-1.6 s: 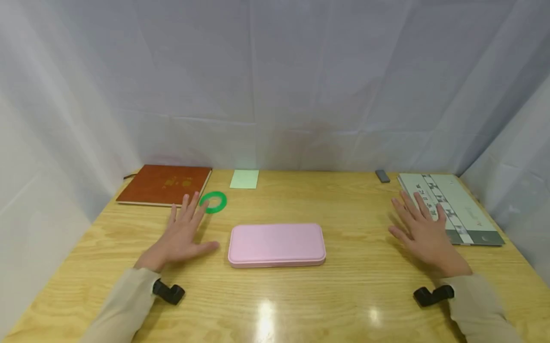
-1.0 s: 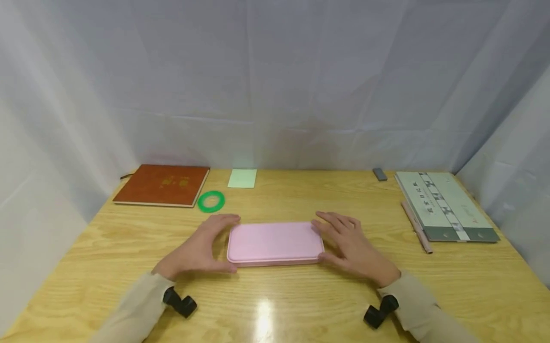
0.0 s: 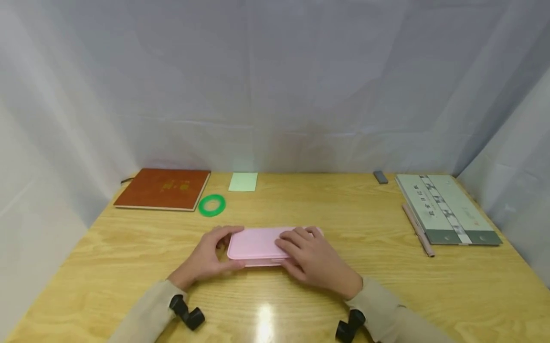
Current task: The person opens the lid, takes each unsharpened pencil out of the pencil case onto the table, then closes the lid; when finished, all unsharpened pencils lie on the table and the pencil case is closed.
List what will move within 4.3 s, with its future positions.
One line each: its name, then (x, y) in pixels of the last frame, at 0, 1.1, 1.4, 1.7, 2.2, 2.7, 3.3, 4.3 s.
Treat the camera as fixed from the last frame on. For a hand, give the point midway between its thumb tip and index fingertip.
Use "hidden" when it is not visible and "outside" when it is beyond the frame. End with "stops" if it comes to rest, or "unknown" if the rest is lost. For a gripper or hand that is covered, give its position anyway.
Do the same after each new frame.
red striped pencil: hidden hidden hidden hidden (278, 234) (278, 234) (278, 235) (364, 239)
right hand: (271, 249) (269, 244) (268, 245) (269, 241) (273, 194) (281, 219) (281, 236) (367, 238)

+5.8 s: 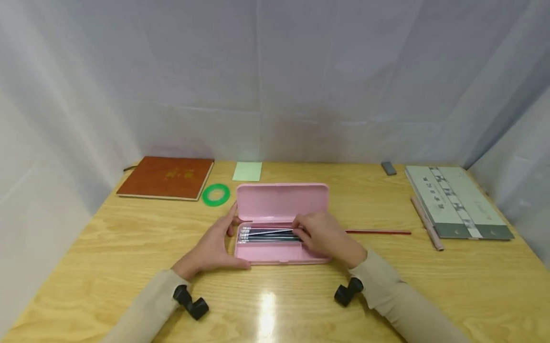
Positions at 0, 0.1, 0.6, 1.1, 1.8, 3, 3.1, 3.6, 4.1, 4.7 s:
dark blue striped pencil: (282, 231) (290, 226) (379, 235) stops
dark green striped pencil: hidden hidden (282, 232) (282, 232) (282, 232) (289, 231) (305, 231) (378, 245) (373, 240) (376, 239)
right hand: (288, 228) (297, 225) (379, 235) (369, 236) (321, 229) (302, 230) (315, 231) (376, 244) (371, 235) (315, 224)

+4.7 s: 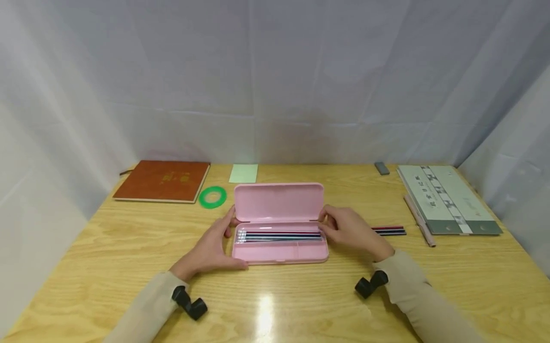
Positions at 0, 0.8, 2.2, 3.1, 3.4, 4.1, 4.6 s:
red striped pencil: (279, 232) (284, 224) (366, 236) stops
dark blue striped pencil: (279, 235) (279, 235) (279, 235) (345, 233) (377, 244) (369, 238) (369, 238)
right hand: (311, 224) (289, 225) (304, 230) (345, 233) (374, 241) (338, 239) (306, 230)

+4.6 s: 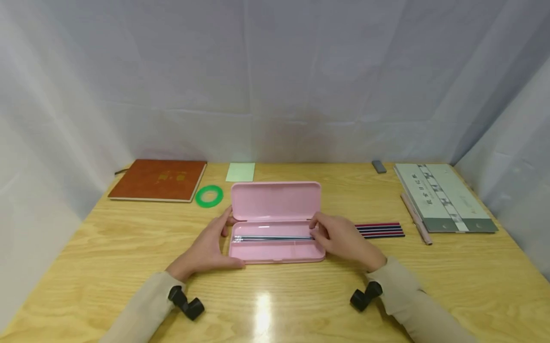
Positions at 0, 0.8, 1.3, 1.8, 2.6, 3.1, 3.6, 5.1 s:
teal striped pencil: (276, 236) (283, 230) (365, 240) stops
red striped pencil: hidden (276, 239) (276, 239) (276, 239) (277, 239) (278, 239) (280, 229) (365, 242)
right hand: (303, 229) (287, 227) (363, 242) (336, 235) (281, 236) (282, 237) (289, 228) (308, 233)

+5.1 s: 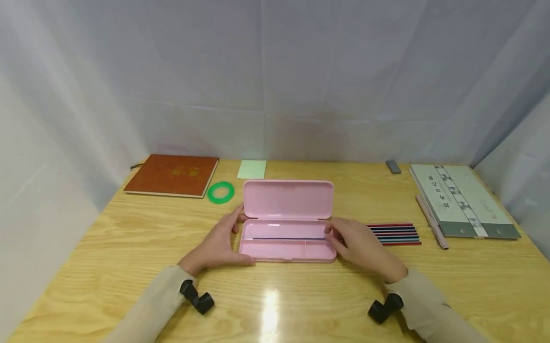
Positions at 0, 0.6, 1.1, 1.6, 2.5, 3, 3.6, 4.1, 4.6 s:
blue striped pencil: (287, 239) (286, 238) (286, 231) (366, 248) (398, 246) stops
right hand: (319, 233) (288, 231) (286, 229) (360, 248) (333, 226) (322, 198) (319, 239) stops

